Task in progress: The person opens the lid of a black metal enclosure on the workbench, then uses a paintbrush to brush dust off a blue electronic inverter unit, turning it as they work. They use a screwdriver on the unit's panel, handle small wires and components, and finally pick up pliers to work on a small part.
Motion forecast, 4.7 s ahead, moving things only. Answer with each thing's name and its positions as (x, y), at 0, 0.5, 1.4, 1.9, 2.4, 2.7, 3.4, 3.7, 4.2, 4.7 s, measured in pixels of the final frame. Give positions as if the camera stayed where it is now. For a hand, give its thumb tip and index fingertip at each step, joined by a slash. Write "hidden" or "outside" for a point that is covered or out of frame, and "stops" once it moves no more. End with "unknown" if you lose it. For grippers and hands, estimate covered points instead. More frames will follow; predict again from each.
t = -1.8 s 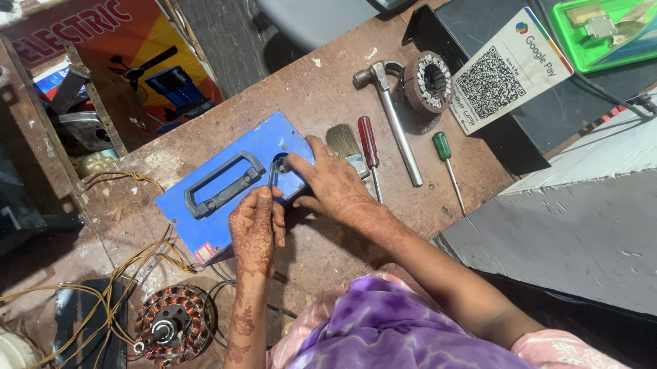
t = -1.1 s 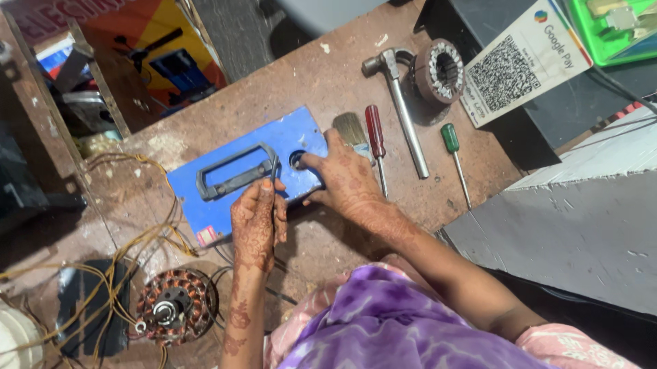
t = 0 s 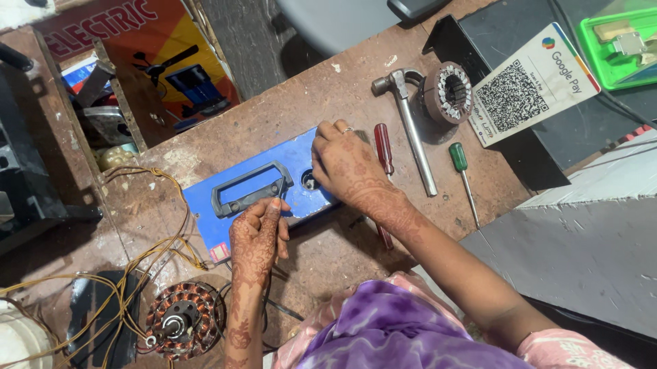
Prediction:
blue metal box with carry handle: (265, 195) (265, 195) (265, 195) (265, 195) (265, 195) (265, 195) (265, 195) (265, 195) (265, 195) (275, 186)
thin black cable: (281, 195) (279, 195) (280, 195) (282, 195) (281, 194) (281, 194) (283, 195) (284, 195) (283, 196) (242, 183)
left hand: (277, 202)/(289, 209) (276, 202)/(288, 209) (277, 201)/(290, 211) (276, 201)/(289, 210) (276, 201)/(289, 210) (276, 201)/(289, 210) (278, 201)/(291, 209) (279, 202)/(291, 210) (277, 203)/(289, 211) (247, 193)/(241, 190)
right hand: (316, 163)/(321, 157) (317, 161)/(322, 158) (318, 164)/(322, 161) (317, 165)/(322, 161) (317, 166)/(323, 161) (317, 165)/(322, 160) (320, 168)/(326, 162) (323, 163)/(328, 156) (317, 171)/(323, 162) (312, 179)/(319, 123)

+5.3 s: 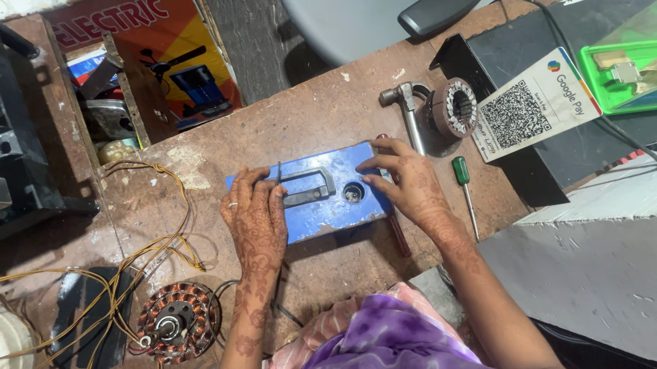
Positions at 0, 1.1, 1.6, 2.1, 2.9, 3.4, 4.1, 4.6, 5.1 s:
thin black cable: (278, 182) (261, 174) (236, 211) (308, 194) (212, 208) (220, 212) (218, 209) (241, 218) (255, 210)
red-handled screwdriver: (383, 140) (383, 140) (383, 140) (400, 177) (409, 119) (357, 142) (435, 154) (420, 153) (401, 178)
left hand: (280, 190)/(279, 187) (263, 179)/(271, 186) (242, 218)/(254, 219) (301, 200)/(309, 206) (230, 202)/(221, 200) (244, 208)/(224, 190) (261, 210)/(216, 198) (247, 223)/(242, 201) (262, 216)/(255, 198)
right hand: (366, 183)/(363, 164) (311, 191)/(303, 174) (405, 186)/(409, 166) (389, 199)/(393, 175) (368, 171)/(376, 140) (341, 192)/(339, 164) (394, 199)/(400, 175) (424, 187)/(426, 169) (404, 186)/(408, 176)

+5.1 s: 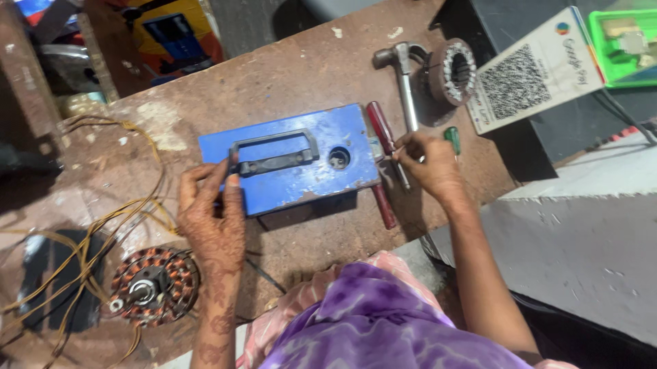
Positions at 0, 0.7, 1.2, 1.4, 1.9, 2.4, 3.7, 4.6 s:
blue metal box with carry handle: (291, 162) (291, 162) (291, 162) (291, 162) (280, 158) (280, 156) (161, 157) (160, 150)
thin black cable: (230, 170) (288, 178) (305, 186) (315, 194) (312, 190) (310, 185) (241, 246) (241, 246)
brown ring stator with white slots and black windings: (453, 72) (453, 72) (453, 72) (453, 72) (453, 72) (453, 72) (453, 61) (315, 182)
left hand: (236, 176)/(230, 158) (284, 190)/(299, 187) (294, 206)/(298, 199) (298, 216)/(299, 204) (303, 223)/(261, 146) (314, 205)/(310, 121) (259, 179)/(245, 132) (291, 157)/(293, 158)
right hand: (390, 153)/(394, 142) (318, 141)/(314, 137) (332, 139)/(332, 122) (341, 165)/(341, 152) (427, 120)/(456, 83) (333, 167)/(350, 106) (410, 85)/(451, 30) (311, 205)/(317, 155)

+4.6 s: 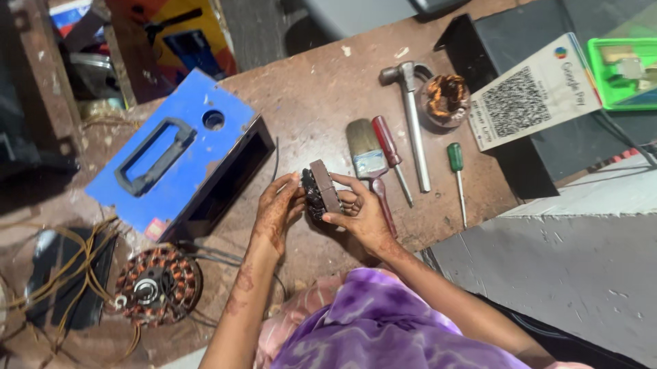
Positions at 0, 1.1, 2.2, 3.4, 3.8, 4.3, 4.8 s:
brown ring stator with white slots and black windings: (320, 194) (328, 191) (331, 211) (324, 203) (327, 198) stops
left hand: (298, 169)/(300, 170) (325, 183)/(326, 178) (309, 181)/(320, 178) (327, 187)/(327, 201) (330, 188)/(326, 209) (327, 193)/(322, 217) (321, 182)/(334, 202)
right hand: (315, 215)/(323, 168) (330, 183)/(331, 162) (327, 180)/(324, 172) (326, 175)/(330, 175) (329, 180)/(334, 182) (329, 190)/(332, 191) (322, 176)/(322, 168)

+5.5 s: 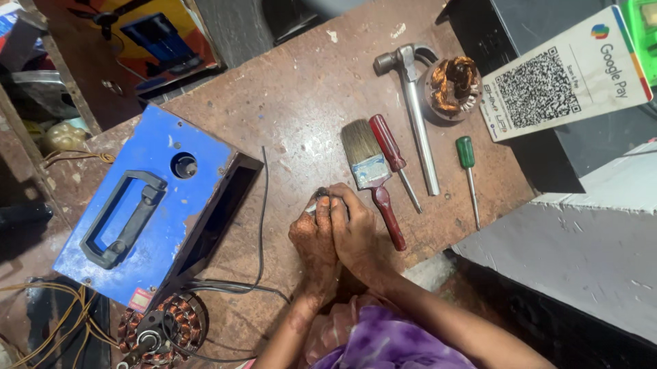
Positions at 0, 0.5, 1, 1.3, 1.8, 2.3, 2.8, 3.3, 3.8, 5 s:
brown ring stator with white slots and black windings: (325, 203) (335, 237) (337, 228) (345, 252) (339, 255) (340, 255) (339, 243) (336, 235) (336, 223) (338, 228)
left hand: (335, 207)/(330, 206) (321, 202)/(325, 184) (349, 198)/(323, 196) (340, 224)/(331, 209) (316, 235)/(331, 219) (312, 230)/(319, 216) (335, 217)/(338, 203) (332, 235)/(322, 213) outside outside
right hand: (338, 200)/(331, 193) (335, 202)/(328, 191) (344, 206)/(341, 191) (340, 219)/(332, 209) (345, 227)/(337, 213) (348, 222)/(340, 217) (349, 220)/(339, 215) (323, 198)/(323, 198) (326, 188)/(327, 188) (320, 199)/(326, 193)

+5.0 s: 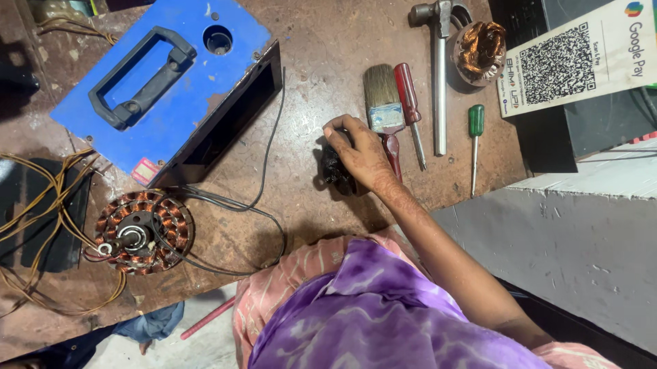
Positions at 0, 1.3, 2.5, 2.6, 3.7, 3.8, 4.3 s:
thin black cable: (255, 203) (255, 203) (255, 203) (252, 203) (330, 172) (310, 194) (246, 213)
brown ring stator with white slots and black windings: (340, 164) (352, 170) stops
pink-handled pliers: hidden (297, 217) (370, 161) (378, 144) (408, 113) (408, 120) (412, 143)
left hand: (67, 318)/(23, 321) (279, 235)/(288, 189) (268, 246)/(258, 218) (266, 209)/(247, 201) (320, 185)/(322, 184) (324, 192)/(321, 178) (353, 144)/(361, 176)
right hand: (328, 131)/(333, 130) (344, 209)/(322, 167) (396, 193)/(365, 154) (387, 192)/(374, 148) (394, 181)/(389, 137) (390, 189)/(381, 143) (408, 233)/(382, 175)

